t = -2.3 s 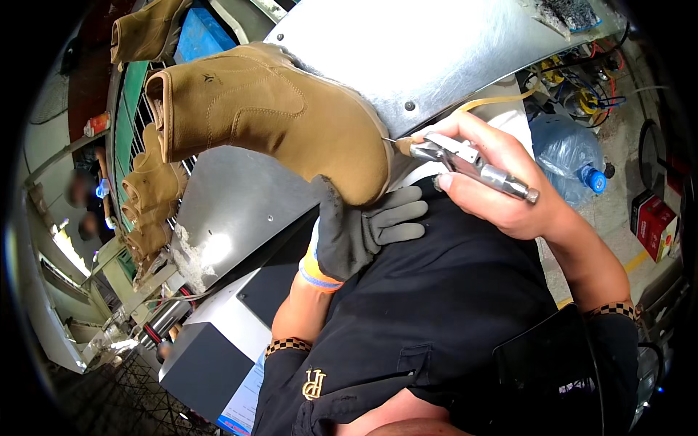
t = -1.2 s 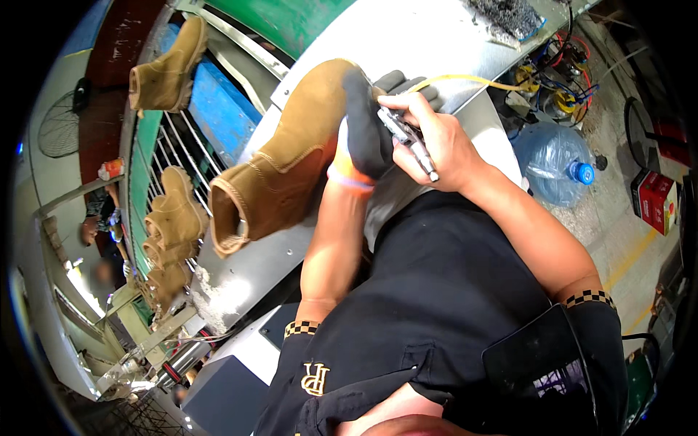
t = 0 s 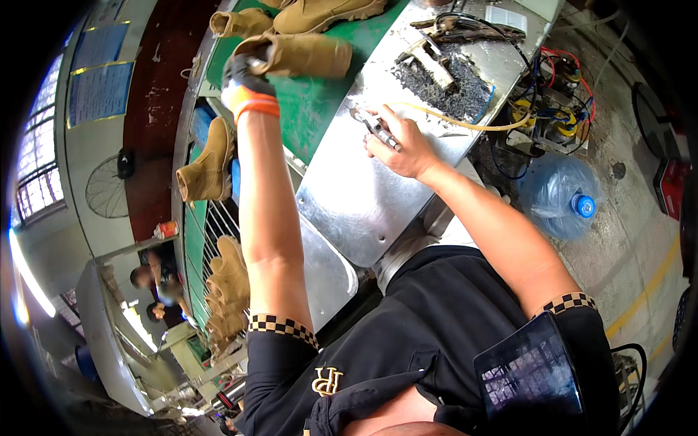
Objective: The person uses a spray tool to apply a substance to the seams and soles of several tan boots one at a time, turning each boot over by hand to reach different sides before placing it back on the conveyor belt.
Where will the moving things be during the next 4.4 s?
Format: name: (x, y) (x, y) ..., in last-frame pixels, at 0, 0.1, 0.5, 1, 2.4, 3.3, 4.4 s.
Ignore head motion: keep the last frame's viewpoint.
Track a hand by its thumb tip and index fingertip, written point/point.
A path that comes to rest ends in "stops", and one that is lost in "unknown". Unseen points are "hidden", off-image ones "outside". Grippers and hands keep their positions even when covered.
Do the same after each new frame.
metal spray gun with yellow hose: (377, 128) (379, 128) (395, 112) (401, 102) (459, 121) (260, 228) (350, 227)
tan suede boot: (300, 56) (310, 36) hidden hidden hidden hidden hidden
tan suede boot: (228, 272) (228, 272) (228, 272) (243, 265) (266, 301) (267, 257) (278, 251)
left hand: (257, 58)/(249, 50) (265, 41)/(261, 33) (228, 207)/(212, 201) (223, 258)/(215, 264) (212, 314)/(195, 295) (202, 245)/(189, 212) (217, 254)/(239, 221)
right hand: (370, 136)/(363, 111) (371, 136)/(365, 113) (386, 122)/(378, 103) (388, 110)/(382, 89) (443, 127)/(448, 101) (252, 243)/(235, 223) (347, 240)/(336, 222)

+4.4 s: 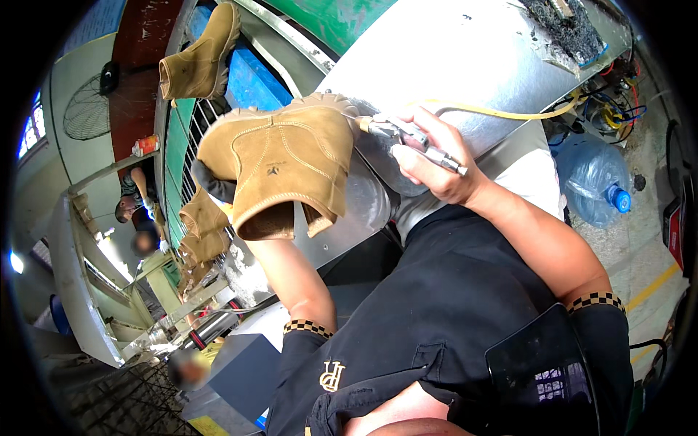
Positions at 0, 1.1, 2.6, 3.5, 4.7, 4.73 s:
metal spray gun with yellow hose: (406, 136) (328, 110) (381, 159) (484, 156) (507, 110) (508, 96)
tan suede boot: (281, 161) (279, 169) (302, 171) (347, 144) (376, 66) (380, 56)
left hand: (191, 164)/(228, 119) (254, 219)/(265, 200) (313, 249)/(344, 228) (381, 199)/(437, 176) (373, 187)/(381, 117) (302, 177)/(295, 111)
right hand: (400, 154)/(384, 127) (335, 124)/(297, 88) (377, 171)/(356, 137) (473, 177)/(444, 151) (499, 114)/(490, 69) (495, 100)/(484, 56)

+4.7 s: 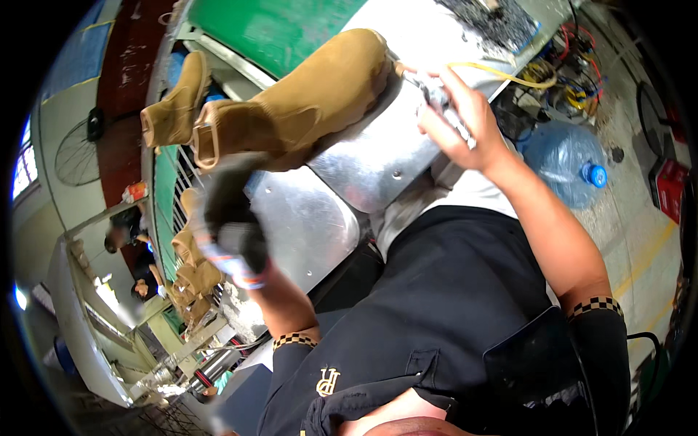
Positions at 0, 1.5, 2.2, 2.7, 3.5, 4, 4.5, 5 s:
metal spray gun with yellow hose: (440, 102) (399, 25) (331, 75) (286, 123) (297, 105) (481, 31) (261, 160) (262, 134)
tan suede boot: (300, 104) outside hidden hidden hidden hidden hidden hidden
tan suede boot: (188, 238) (188, 238) (188, 238) (188, 238) (268, 231) (239, 248) (245, 208) (247, 190)
left hand: (263, 209)/(253, 157) (393, 203)/(403, 149) (451, 292)/(467, 240) (184, 232)/(166, 233) (308, 264)/(288, 247) (237, 226)/(186, 218) (183, 203)/(140, 174) (166, 181)/(156, 142)
right hand: (429, 110)/(411, 72) (389, 30)/(383, 7) (320, 93)/(316, 65) (279, 132)/(269, 107) (288, 115)/(281, 92) (455, 35)/(458, 9) (253, 194)/(201, 156) (255, 160)/(226, 134)

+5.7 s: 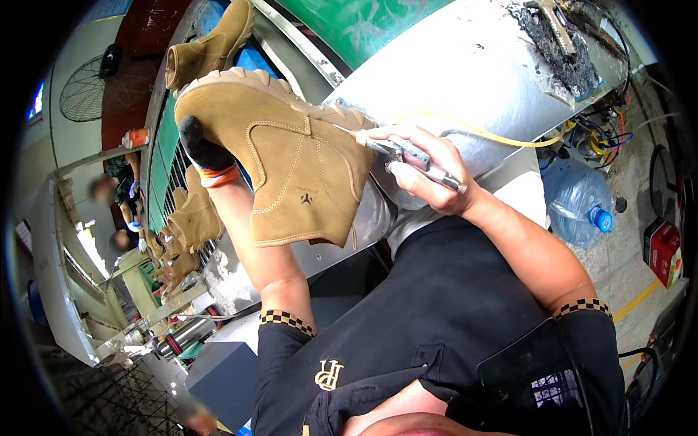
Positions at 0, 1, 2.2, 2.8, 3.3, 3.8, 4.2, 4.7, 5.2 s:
metal spray gun with yellow hose: (408, 156) (383, 168) (436, 185) (534, 129) (507, 141) (503, 47) (466, 62) (484, 47) (488, 44)
tan suede boot: (286, 153) (279, 184) (326, 160) (368, 117) (381, 84) (342, 71) (361, 112) outside outside
left hand: (183, 125)/(218, 79) (245, 231)/(258, 213) (375, 243)/(396, 211) (416, 138)/(483, 142) (503, 152)/(502, 97) (240, 80)/(219, 62) (290, 98)/(289, 79) outside (502, 261)/(545, 196)
right hand: (399, 175)/(373, 133) (373, 175)/(361, 143) (426, 199)/(406, 172) (521, 152)/(503, 134) (498, 141)/(496, 97) (475, 44)/(465, 53) (451, 63)/(435, 47) (473, 51)/(466, 22) (476, 49)/(468, 24)

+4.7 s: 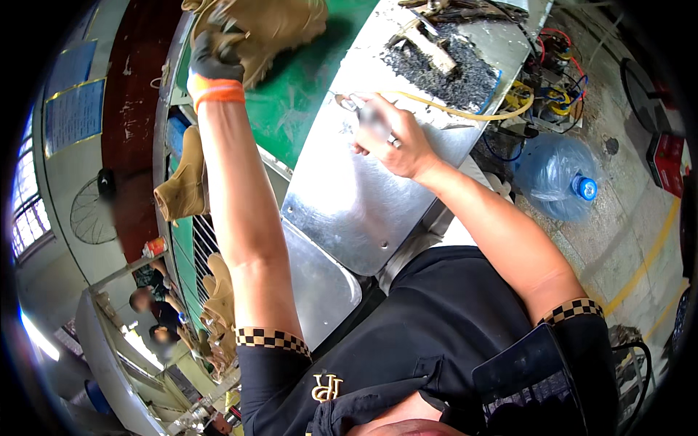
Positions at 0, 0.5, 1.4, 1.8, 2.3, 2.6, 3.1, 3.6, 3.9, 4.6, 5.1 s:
metal spray gun with yellow hose: (371, 118) (376, 110) (270, 209) (268, 215) (266, 201) (285, 195) (443, 108) (281, 287) (233, 275) (320, 251) (347, 241)
tan suede boot: (267, 27) (242, 69) hidden hidden hidden hidden hidden hidden hidden hidden hidden
tan suede boot: (219, 289) (219, 289) (219, 289) (219, 289) (228, 284) (273, 308) (267, 327) (261, 303) (262, 293) (259, 261) (265, 262)
left hand: (225, 43)/(221, 30) (421, 312)/(443, 251) (344, 413)/(334, 387) (214, 286)/(196, 298) (262, 311)/(255, 315) (317, 324)/(287, 314) (247, 308)/(215, 304) (206, 313)/(176, 275) (192, 285)/(166, 248) (176, 258)/(177, 217) (188, 263)/(201, 224)
right hand: (360, 131)/(348, 100) (365, 123)/(354, 97) (267, 216)/(255, 199) (266, 221)/(251, 202) (264, 212)/(252, 194) (281, 211)/(269, 191) (424, 123)/(416, 88) (280, 304)/(243, 279) (237, 297)/(201, 277) (317, 266)/(290, 236) (340, 257)/(320, 236)

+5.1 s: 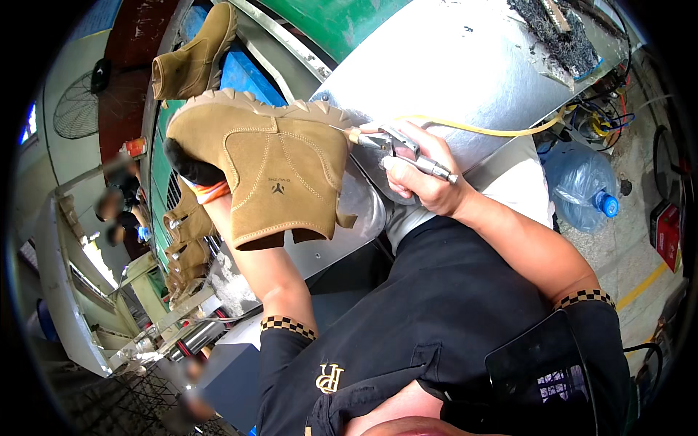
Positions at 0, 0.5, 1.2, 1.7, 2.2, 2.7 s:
metal spray gun with yellow hose: (404, 149) (372, 142) (358, 158) (374, 170) (448, 166) (522, 139)
tan suede boot: (267, 161) (268, 170) (285, 187) (296, 180) (320, 173) (352, 147)
left hand: (164, 145)/(196, 101) (207, 201)/(222, 177) (294, 262)/(318, 241) (322, 253)/(358, 228) (354, 227)/(412, 208) (412, 161)/(490, 160)
right hand: (390, 166)/(365, 135) (360, 152)/(339, 126) (350, 172)/(335, 146) (365, 191)/(349, 165) (436, 188)/(409, 166) (506, 162)/(484, 133)

